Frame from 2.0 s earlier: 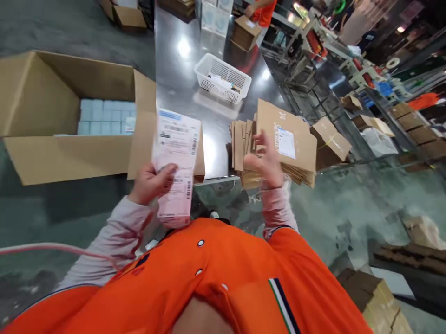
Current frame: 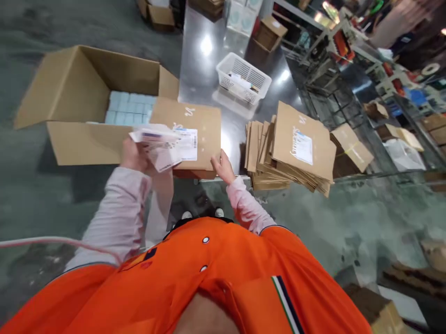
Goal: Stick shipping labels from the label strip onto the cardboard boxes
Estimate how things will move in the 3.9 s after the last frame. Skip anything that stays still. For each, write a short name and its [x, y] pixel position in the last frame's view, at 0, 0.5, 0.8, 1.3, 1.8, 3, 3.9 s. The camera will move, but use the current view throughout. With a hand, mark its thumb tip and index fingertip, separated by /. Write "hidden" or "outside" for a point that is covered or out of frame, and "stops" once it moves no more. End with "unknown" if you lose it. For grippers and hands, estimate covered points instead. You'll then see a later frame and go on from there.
shipping label strip: hidden [175, 161] [198, 174] [185, 195] [181, 187] [167, 135] [193, 158]
flat cardboard box with large white logo: [188, 135] [301, 139] stops
flat cardboard box with small white text: hidden [187, 138] [187, 138] [187, 138] [187, 138] [316, 109] [310, 140]
white shipping label: [185, 145] [303, 145] stops
white shipping label: hidden [163, 146] [198, 160] [191, 180] [190, 160] [311, 137] [318, 153]
white shipping label: hidden hidden hidden hidden hidden [162, 114] [191, 140]
right hand: [212, 153]/[217, 147] [313, 148]/[330, 133] [193, 173]/[204, 151] [186, 167]/[188, 167] [186, 135]/[193, 121] [345, 149]/[354, 135] [223, 170]/[232, 146]

